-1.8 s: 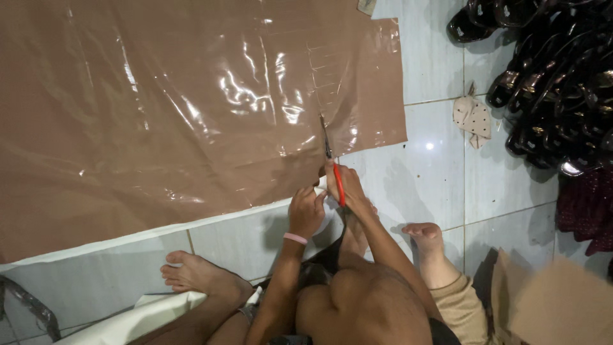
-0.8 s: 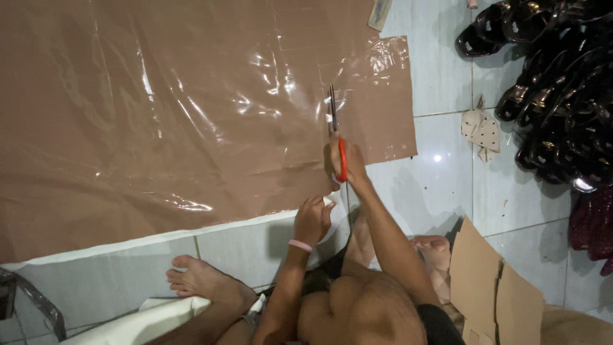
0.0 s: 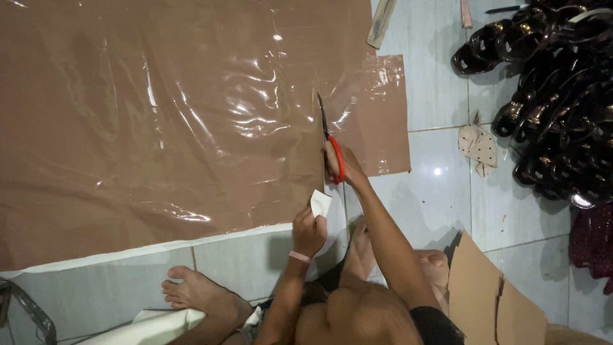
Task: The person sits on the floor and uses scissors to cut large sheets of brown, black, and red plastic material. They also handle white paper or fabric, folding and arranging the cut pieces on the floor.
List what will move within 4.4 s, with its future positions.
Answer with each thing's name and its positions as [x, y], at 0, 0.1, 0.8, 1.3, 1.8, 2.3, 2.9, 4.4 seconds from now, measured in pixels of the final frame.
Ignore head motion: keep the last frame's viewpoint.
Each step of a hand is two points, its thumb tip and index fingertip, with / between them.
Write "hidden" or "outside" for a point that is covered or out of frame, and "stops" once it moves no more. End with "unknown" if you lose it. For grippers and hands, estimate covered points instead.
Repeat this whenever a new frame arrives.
red-handled scissors: [329, 140] [329, 141] [327, 130] [325, 114] [324, 110] [348, 134] [378, 81] [333, 63]
large glossy brown plastic sheet: [184, 117] [183, 118] [185, 119] [184, 116] [184, 118] [159, 106] [190, 108] [200, 97]
left hand: [319, 216]/[321, 216] [320, 216]/[322, 216] [324, 216]/[324, 219] [326, 216]/[325, 219] [323, 216]/[321, 217] [208, 177]/[189, 191] [319, 122]/[311, 105] [319, 121]/[315, 114]
right hand: [326, 142]/[326, 162] [326, 140]/[324, 159] [321, 132]/[325, 148] [320, 117]/[324, 134] [321, 114]/[325, 130] [348, 133]/[349, 150] [377, 86]/[390, 98] [341, 65]/[346, 65]

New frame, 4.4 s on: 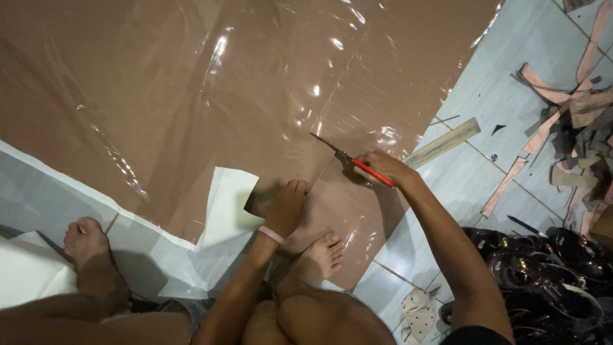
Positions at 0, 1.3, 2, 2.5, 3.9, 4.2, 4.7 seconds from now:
red-handled scissors: [352, 161] [295, 161] [308, 140] [320, 122] [356, 55] [361, 47] [374, 24]
large glossy brown plastic sheet: [220, 105] [174, 65] [173, 54] [177, 49] outside outside outside
left hand: [303, 198]/[304, 191] [257, 196]/[249, 188] [256, 207]/[248, 198] [255, 207]/[248, 197] [298, 52]/[304, 29] stops
right hand: [356, 169]/[362, 170] [290, 163]/[283, 179] [305, 140]/[298, 158] [317, 121]/[312, 137] [345, 65]/[344, 70] [348, 56]/[346, 61] [368, 21]/[359, 38]

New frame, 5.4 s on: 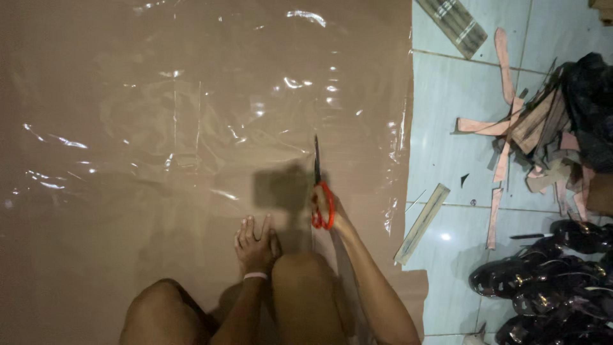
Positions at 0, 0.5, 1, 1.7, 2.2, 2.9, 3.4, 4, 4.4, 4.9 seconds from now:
red-handled scissors: [320, 184] [321, 175] [321, 154] [321, 126] [321, 109] [324, 113] [357, 90] [375, 69] [369, 57] [365, 55]
large glossy brown plastic sheet: [196, 168] [198, 164] [201, 155] [200, 141] [201, 135] [199, 131] [200, 141] [223, 116] [235, 117] [222, 117]
left hand: [271, 232]/[267, 217] [273, 233]/[269, 217] [272, 232]/[268, 215] [272, 234]/[269, 217] [273, 235]/[269, 217] [273, 234]/[269, 215] [272, 240]/[269, 219] [329, 140]/[302, 122] [312, 128]/[307, 123] [312, 128]/[306, 125]
right hand: [317, 188]/[313, 201] [316, 174]/[316, 184] [315, 158]/[317, 170] [316, 123]/[318, 142] [316, 111]/[316, 128] [321, 111]/[319, 126] [355, 90]/[361, 105] [378, 76]/[384, 85] [371, 64]/[375, 72] [367, 57]/[379, 58]

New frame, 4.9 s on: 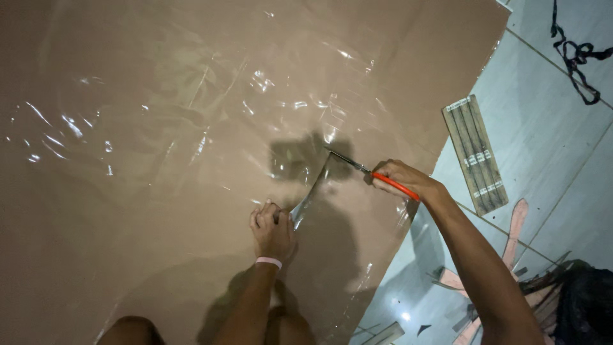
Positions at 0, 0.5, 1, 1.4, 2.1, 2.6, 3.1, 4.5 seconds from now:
red-handled scissors: [372, 174] [364, 168] [356, 163] [355, 166] [294, 181] [290, 181] [294, 171] [321, 118]
large glossy brown plastic sheet: [206, 172] [199, 169] [196, 159] [195, 157] [184, 110] [183, 109] [184, 112] [204, 87]
left hand: [290, 218]/[285, 211] [290, 216]/[284, 212] [290, 215]/[285, 213] [291, 217]/[286, 215] [229, 176]/[224, 158] stops
right hand: [372, 179]/[384, 183] [367, 178]/[375, 179] [359, 172]/[381, 179] [359, 174]/[369, 178] [292, 182]/[283, 200] [282, 181]/[279, 194] [288, 172]/[276, 188] [314, 115]/[309, 132]

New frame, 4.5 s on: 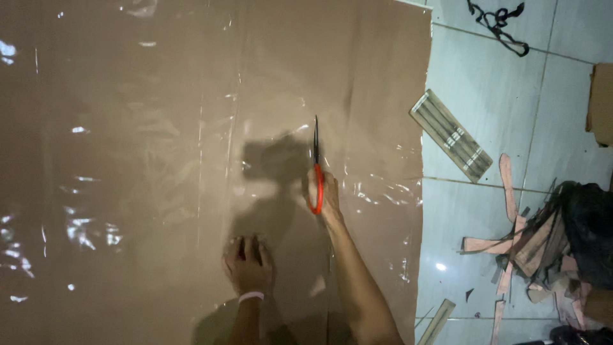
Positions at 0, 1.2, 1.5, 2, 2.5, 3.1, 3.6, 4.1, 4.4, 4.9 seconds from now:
red-handled scissors: [317, 167] [319, 123] [320, 112] [319, 88] [319, 67] [322, 47] [323, 34] [327, 24] [365, 162] [365, 256]
large glossy brown plastic sheet: [206, 182] [197, 156] [210, 159] [209, 145] [205, 141] [206, 144] [201, 143] [201, 145] [171, 147] [160, 150]
left hand: [262, 248]/[250, 237] [266, 203]/[253, 192] [269, 201]/[253, 196] [268, 197]/[255, 192] [268, 198]/[256, 193] [270, 200]/[257, 195] [269, 199]/[255, 193] [270, 198]/[257, 190] [268, 193]/[253, 185] [266, 205]/[248, 191]
right hand: [311, 168]/[311, 182] [313, 134]/[312, 150] [316, 118]/[313, 137] [317, 96]/[313, 113] [318, 74]/[310, 95] [319, 49]/[314, 68] [317, 45]/[315, 59] [329, 27]/[321, 46] [355, 167]/[352, 166] [358, 262]/[372, 262]

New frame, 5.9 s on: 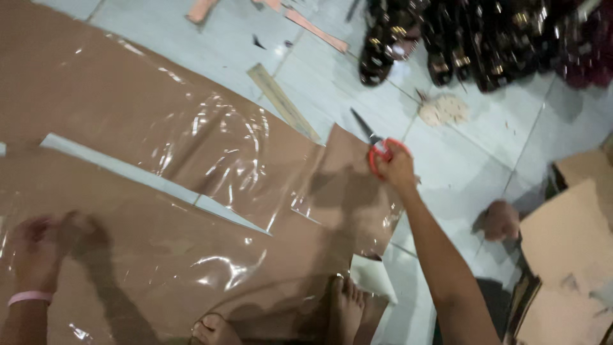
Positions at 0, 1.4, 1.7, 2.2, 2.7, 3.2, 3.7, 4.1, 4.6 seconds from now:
red-handled scissors: [380, 146] [406, 146] stops
brown plastic strip with white backing: [182, 129] [221, 143] [262, 178] [238, 162] [243, 155] [249, 157] [248, 160] [240, 161] [242, 162]
left hand: [64, 222]/[50, 219] [286, 218]/[285, 205] [331, 272]/[343, 258] [326, 204]/[317, 182] [298, 179]/[302, 162] [306, 189]/[302, 166] [350, 204]/[345, 187] [326, 196]/[324, 178] [347, 202]/[345, 194]
right hand: [378, 154]/[385, 145] [378, 237]/[377, 228] [519, 258]/[508, 251] [370, 225]/[368, 215] [372, 235]/[381, 225] [376, 228]/[380, 220] [379, 227]/[384, 207] [361, 226]/[365, 218] [363, 243]/[372, 213]

